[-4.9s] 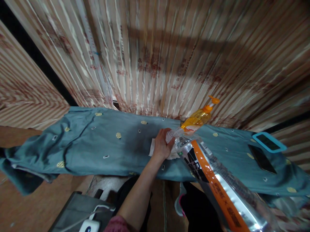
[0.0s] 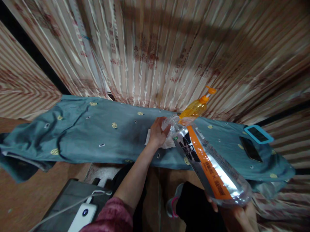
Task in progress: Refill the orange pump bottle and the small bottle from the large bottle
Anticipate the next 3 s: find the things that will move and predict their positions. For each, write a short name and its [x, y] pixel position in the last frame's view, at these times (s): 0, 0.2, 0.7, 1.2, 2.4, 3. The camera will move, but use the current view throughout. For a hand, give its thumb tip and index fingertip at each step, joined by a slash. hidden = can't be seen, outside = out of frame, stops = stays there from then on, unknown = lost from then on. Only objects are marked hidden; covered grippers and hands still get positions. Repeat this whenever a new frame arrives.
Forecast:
right hand: [235, 200]/[224, 173] [233, 199]/[224, 173] [232, 193]/[224, 170] [228, 194]/[224, 169] [231, 192]/[224, 166] [232, 191]/[223, 164]

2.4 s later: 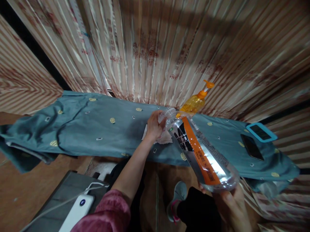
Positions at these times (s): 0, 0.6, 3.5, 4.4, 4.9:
large clear bottle with orange and silver label: [201, 153] [203, 153] [209, 152] stops
right hand: [222, 185]/[218, 160] [223, 184]/[218, 159] [229, 178]/[227, 156] [228, 180]/[231, 157] unknown

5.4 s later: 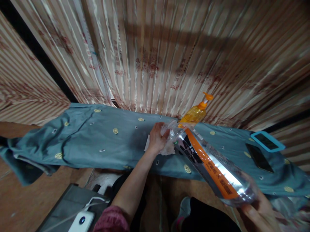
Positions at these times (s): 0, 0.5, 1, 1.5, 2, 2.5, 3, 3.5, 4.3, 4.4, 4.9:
right hand: [235, 194]/[232, 172] [236, 196]/[233, 172] [241, 201]/[240, 174] [236, 193]/[237, 169] [232, 194]/[231, 168] [232, 194]/[232, 169] [232, 195]/[229, 168] [232, 194]/[230, 169] [233, 195]/[227, 168] stops

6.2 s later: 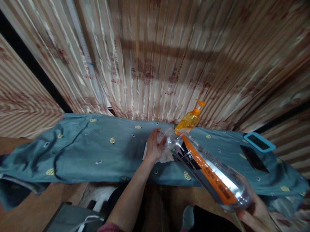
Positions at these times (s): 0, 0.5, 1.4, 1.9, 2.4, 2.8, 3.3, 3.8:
right hand: [234, 203]/[226, 171] [235, 202]/[227, 174] [237, 197]/[228, 175] [233, 201]/[226, 175] [235, 201]/[228, 176] [235, 200]/[236, 173] [232, 203]/[228, 176] [231, 202]/[228, 175]

